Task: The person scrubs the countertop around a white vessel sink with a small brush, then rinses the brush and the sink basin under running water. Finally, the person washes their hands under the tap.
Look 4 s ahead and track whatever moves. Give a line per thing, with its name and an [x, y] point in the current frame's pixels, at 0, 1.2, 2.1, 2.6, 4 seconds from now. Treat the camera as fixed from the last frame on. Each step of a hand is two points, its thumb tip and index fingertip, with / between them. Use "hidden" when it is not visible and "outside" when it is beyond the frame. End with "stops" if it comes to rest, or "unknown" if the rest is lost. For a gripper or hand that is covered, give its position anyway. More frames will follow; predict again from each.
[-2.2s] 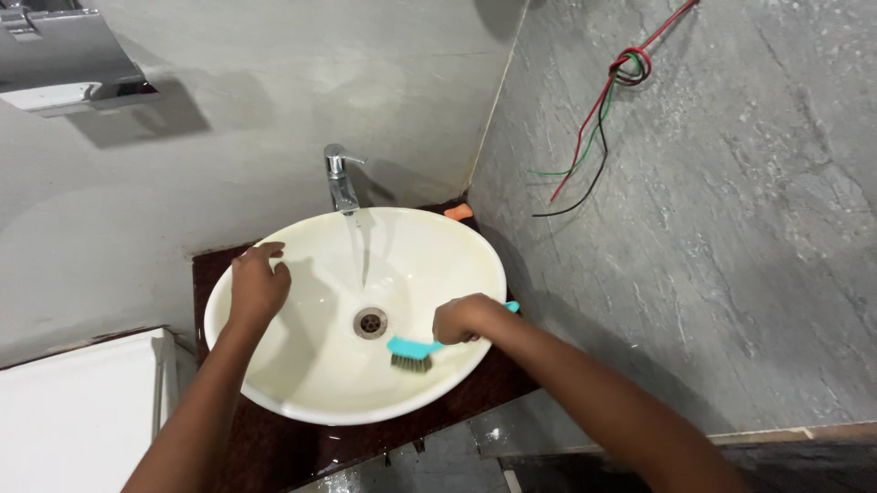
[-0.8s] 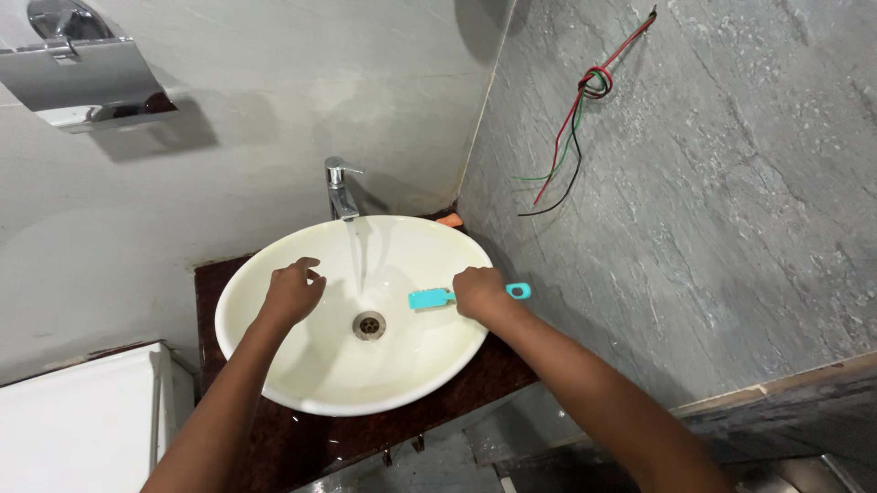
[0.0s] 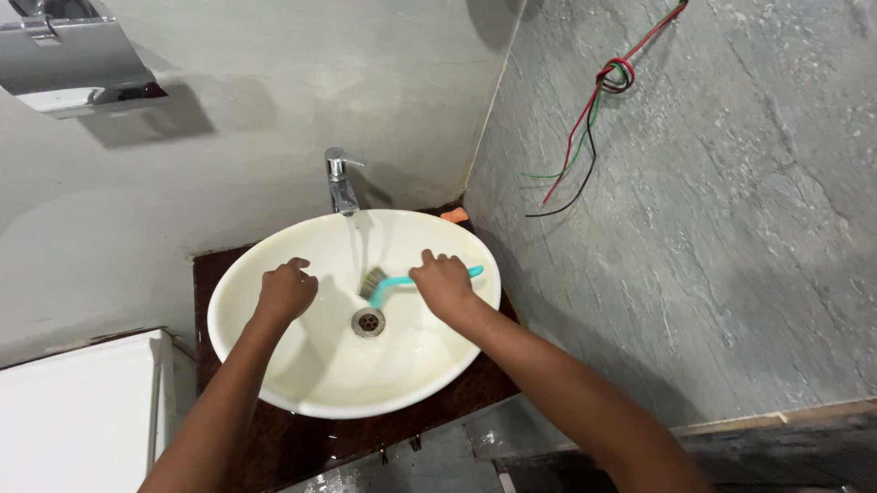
turquoise scrub brush: [408, 281] [456, 202] [460, 197] [457, 186] [459, 174]
left hand: [310, 278]/[305, 264] [312, 292]/[307, 286] [310, 294]/[304, 288] [310, 294]/[305, 288] [344, 255]/[358, 248]
right hand: [431, 284]/[422, 279] [455, 186]/[457, 189] [465, 178]/[466, 178] [460, 176]/[460, 177] [375, 252]/[369, 251]

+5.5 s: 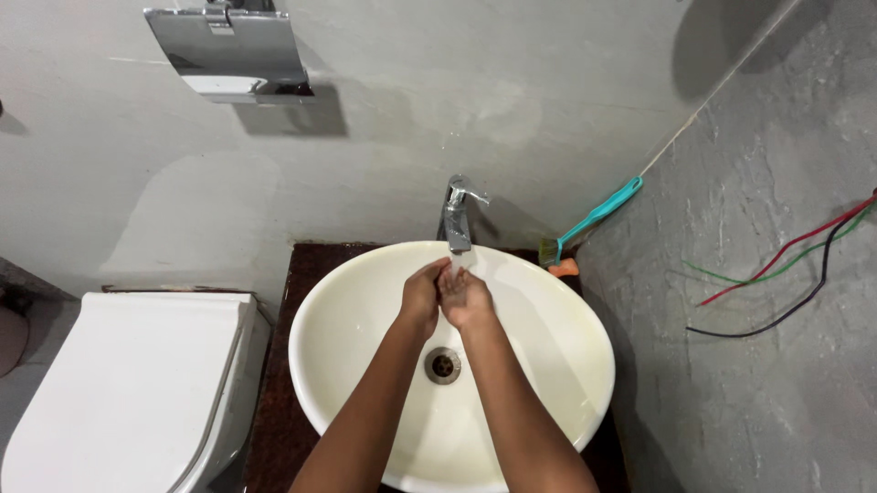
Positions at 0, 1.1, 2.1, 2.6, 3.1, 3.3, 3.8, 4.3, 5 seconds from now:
left hand: [436, 267]/[451, 262] [409, 271]/[430, 264] [464, 303]/[478, 304] [432, 261]/[454, 252] [559, 328]/[585, 342] [513, 378]/[523, 399] [435, 267]/[456, 264] [430, 256]/[458, 256] [340, 321]/[340, 353]
right hand: [466, 272]/[459, 269] [455, 278]/[447, 275] [502, 299]/[500, 302] [470, 258]/[459, 255] [579, 342]/[585, 349] [546, 405]/[545, 402] [474, 272]/[467, 264] [480, 265]/[470, 263] [360, 351]/[341, 365]

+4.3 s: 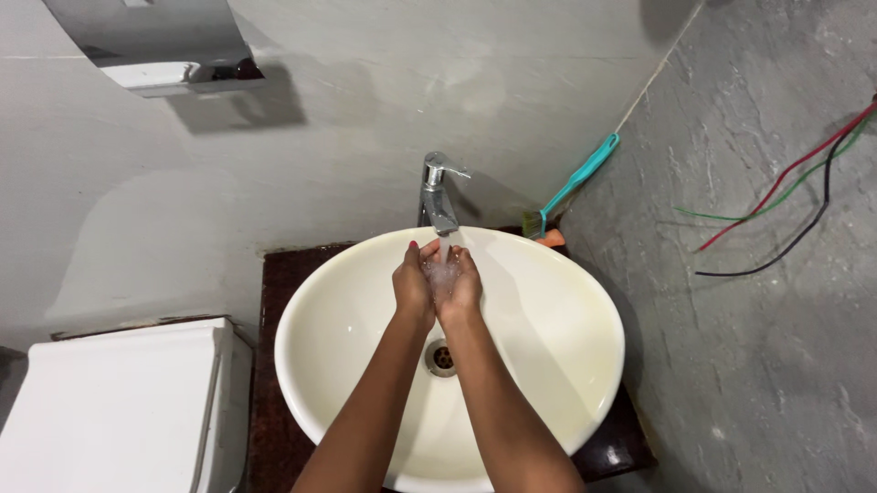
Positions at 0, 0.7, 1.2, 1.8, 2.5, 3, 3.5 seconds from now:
left hand: [412, 248]/[441, 244] [326, 327]/[331, 361] [499, 358]/[506, 368] [409, 269]/[431, 261] [443, 251]/[464, 241] [585, 268]/[607, 263] [482, 281]/[490, 271]
right hand: [464, 252]/[453, 251] [352, 356]/[334, 374] [558, 354]/[558, 354] [453, 271]/[441, 262] [470, 246]/[467, 247] [605, 257]/[598, 264] [543, 270]/[532, 272]

